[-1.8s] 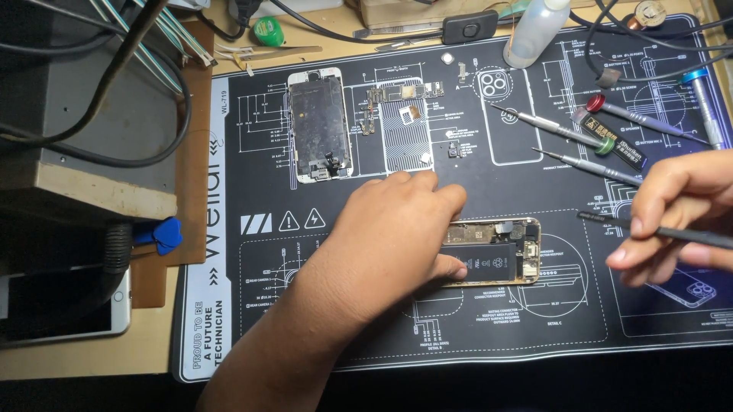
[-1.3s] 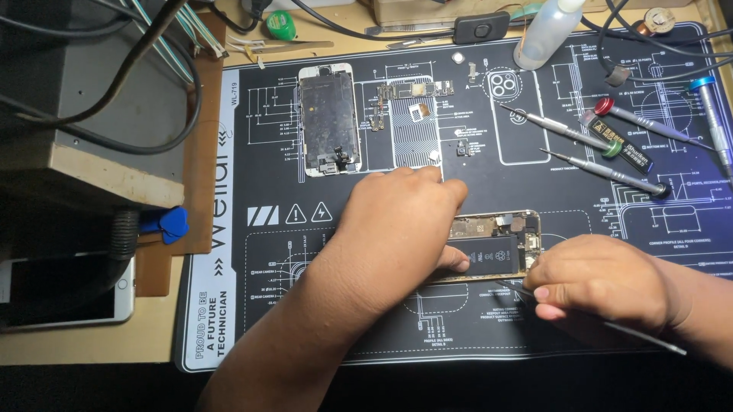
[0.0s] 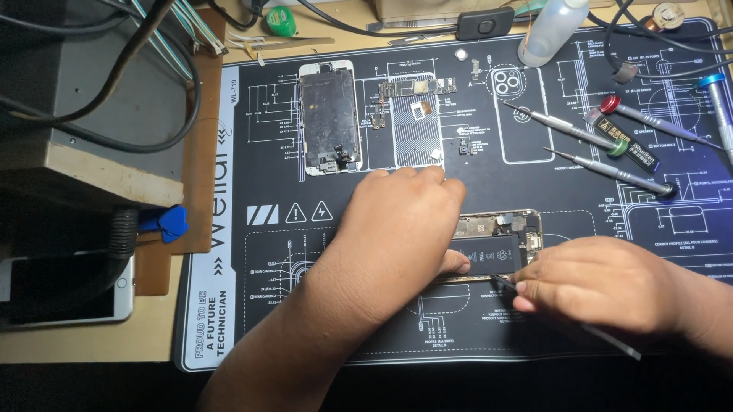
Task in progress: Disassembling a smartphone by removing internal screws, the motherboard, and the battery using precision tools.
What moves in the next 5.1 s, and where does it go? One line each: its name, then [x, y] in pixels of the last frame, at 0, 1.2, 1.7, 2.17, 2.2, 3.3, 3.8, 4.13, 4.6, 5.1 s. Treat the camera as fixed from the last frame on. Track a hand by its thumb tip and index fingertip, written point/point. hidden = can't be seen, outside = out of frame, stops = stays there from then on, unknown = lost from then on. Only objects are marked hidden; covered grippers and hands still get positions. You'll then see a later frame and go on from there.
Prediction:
gold phone rear housing: [479, 246] [495, 243] [496, 244] [497, 244] [497, 243] [495, 242] [502, 257] [478, 256] stops
black phone battery: [480, 255] [480, 255] [480, 255] [480, 255] [480, 255] [502, 246] [502, 226] [500, 208] [483, 201] [483, 200]
black metal tweezers: [567, 317] [512, 309] [509, 306] [509, 304] [510, 304] [554, 338] [561, 289] [639, 254] [600, 137] [655, 113]
silver screwdriver with green cap: [569, 128] [569, 128] [569, 128] [569, 128] [569, 128] [569, 128] [569, 128] [569, 128] [566, 119] [658, 127]
silver screwdriver with red cap: [656, 121] [656, 121] [656, 121] [656, 121] [656, 121] [656, 121] [656, 121] [656, 121] [618, 107] [673, 91]
left hand: [466, 268]/[444, 212] [454, 252]/[454, 272] [452, 250]/[454, 265] [451, 250]/[457, 264] [452, 250]/[458, 263] [481, 274]/[458, 235] [496, 252]/[454, 219] [488, 230]/[472, 195] [478, 221]/[455, 191] [476, 222]/[449, 194]
right hand: [523, 314]/[523, 290] [506, 329]/[524, 319] [507, 326]/[521, 315] [511, 326]/[518, 312] [510, 324]/[517, 309] [519, 320]/[528, 300] [523, 259]/[525, 224] [579, 233]/[588, 187] [593, 137]/[596, 127] [633, 128]/[657, 108]

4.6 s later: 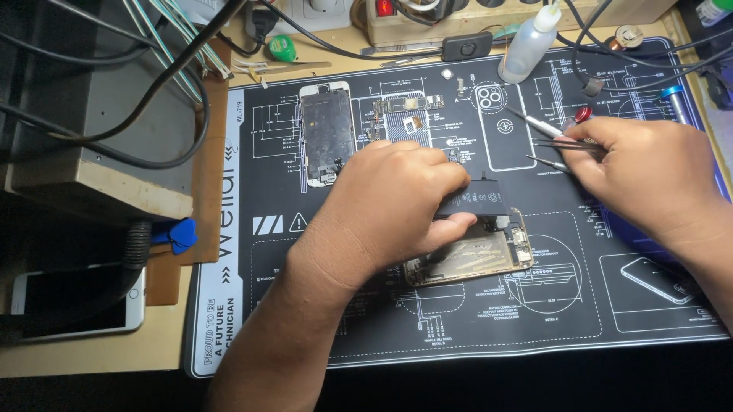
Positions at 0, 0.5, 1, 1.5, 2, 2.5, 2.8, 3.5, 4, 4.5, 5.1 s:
gold phone rear housing: [470, 252] [470, 252] [470, 252] [470, 252] [470, 252] [469, 245] [469, 247] [473, 240] [488, 207] [480, 200] [470, 221]
black phone battery: [470, 199] [470, 200] [470, 199] [480, 208] [499, 206] [530, 139] [517, 116] stops
black metal tweezers: [578, 144] [625, 121] [586, 175] [617, 157] [545, 225] [562, 145] [539, 110] [525, 192] [543, 174] [555, 170] [539, 147]
silver screwdriver with green cap: [545, 128] [625, 133] [645, 109] stops
silver screwdriver with red cap: [589, 117] [632, 101] [684, 98] stops
grey screwdriver with black cap: [555, 165] [555, 165] [576, 171] [618, 127] [649, 126] stops
left hand: [469, 222]/[447, 196] [467, 223]/[441, 198] [468, 222]/[440, 200] [475, 234]/[478, 176] [522, 236]/[490, 177] [463, 254]/[440, 195] [453, 297]/[433, 223] [420, 269]/[430, 216] [442, 218]/[456, 117] [441, 176]/[456, 177] [451, 188]/[460, 154]
right hand: [572, 145]/[574, 136] [607, 135]/[627, 117] [579, 177]/[587, 165] [588, 139]/[584, 126] [513, 237]/[506, 184] [543, 161]/[543, 118] [535, 135]/[528, 97] [504, 207]/[486, 199] [512, 206]/[503, 207] [522, 207]/[514, 192] [513, 174]/[482, 178]

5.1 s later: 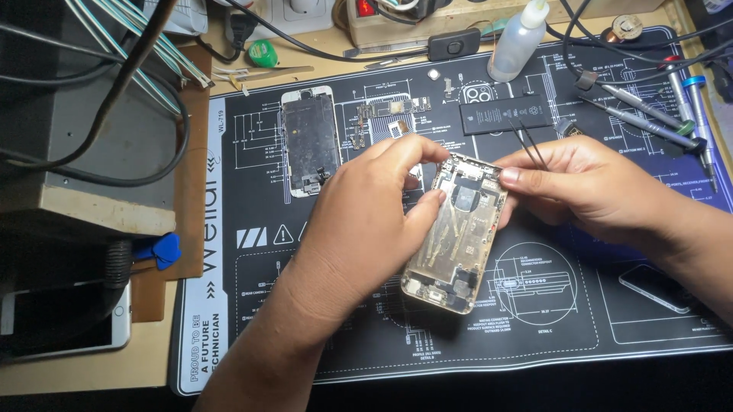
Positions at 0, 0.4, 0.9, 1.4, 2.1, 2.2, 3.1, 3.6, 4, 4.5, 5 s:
gold phone rear housing: [455, 233] [486, 262] [502, 288] [488, 278] [477, 267] [476, 266] [474, 269] [475, 261] stops
black metal tweezers: [531, 150] [522, 155] [517, 174] [515, 172] [518, 181] [517, 181] [514, 181] [506, 189] [507, 186] stops
left hand: [435, 199]/[444, 162] [474, 215]/[472, 214] [490, 226]/[484, 224] [479, 228]/[469, 215] [459, 204]/[451, 200] [455, 201]/[453, 202] [464, 197]/[453, 201] [462, 182]/[464, 178] [473, 192]/[477, 190] stops
right hand: [504, 178]/[473, 182] [503, 188]/[475, 192] [498, 203]/[486, 226] [497, 200]/[509, 233] [490, 226]/[477, 229] [490, 225]/[479, 230] [481, 212]/[483, 230] [483, 200]/[513, 228] [485, 197]/[483, 225] stops

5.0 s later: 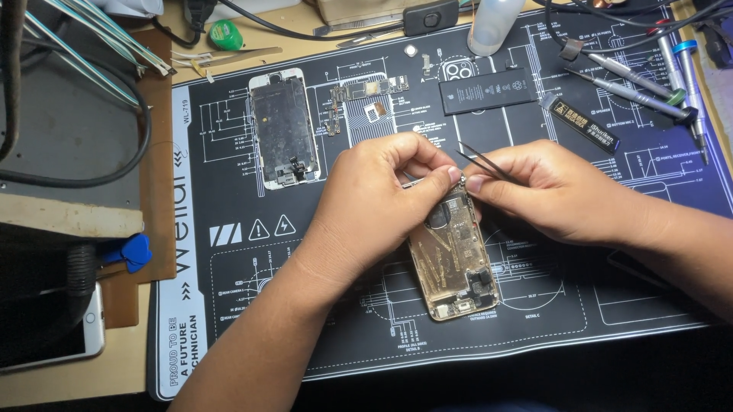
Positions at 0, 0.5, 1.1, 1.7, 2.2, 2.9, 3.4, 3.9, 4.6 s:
gold phone rear housing: [451, 247] [451, 248] [452, 261] [458, 264] [455, 281] [452, 283] [452, 283] [455, 276] [467, 264]
black metal tweezers: [493, 166] [497, 163] [492, 200] [483, 203] [470, 113] [334, 62] [328, 46] [502, 96] [516, 139]
left hand: [455, 176]/[453, 178] [455, 174]/[452, 178] [445, 180]/[442, 191] [444, 184]/[445, 194] [424, 209]/[424, 214] [414, 211]/[422, 215] [414, 210]/[422, 216] [416, 203]/[433, 203] [422, 192]/[437, 194]
right hand: [466, 186]/[466, 213] [466, 185]/[462, 200] [462, 197]/[463, 185] [463, 202]/[468, 190] [439, 134]/[443, 125] [325, 77]/[344, 82] [328, 73]/[338, 76] [464, 130]/[528, 148] [479, 207]/[537, 177]

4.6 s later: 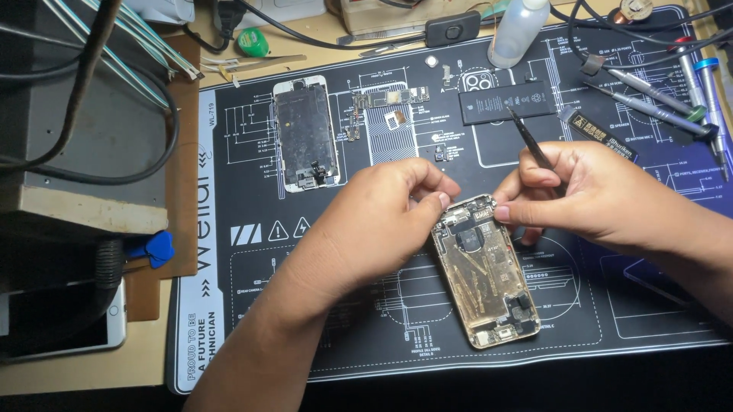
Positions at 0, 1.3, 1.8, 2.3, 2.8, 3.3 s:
gold phone rear housing: [484, 271] [485, 268] [482, 272] [484, 285] [486, 298] [488, 299]
black metal tweezers: [536, 150] [537, 149] [536, 151] [534, 169] [629, 131] [622, 137]
left hand: [443, 199]/[457, 201] [440, 206]/[443, 219] [441, 214]/[436, 228] [421, 227]/[448, 223] [451, 278]/[456, 227] [444, 331]/[442, 238]
right hand: [497, 215]/[557, 188] [503, 213]/[557, 189] [501, 216]/[557, 196] [497, 221]/[551, 213] [641, 142]/[631, 123] [624, 128]/[626, 103]

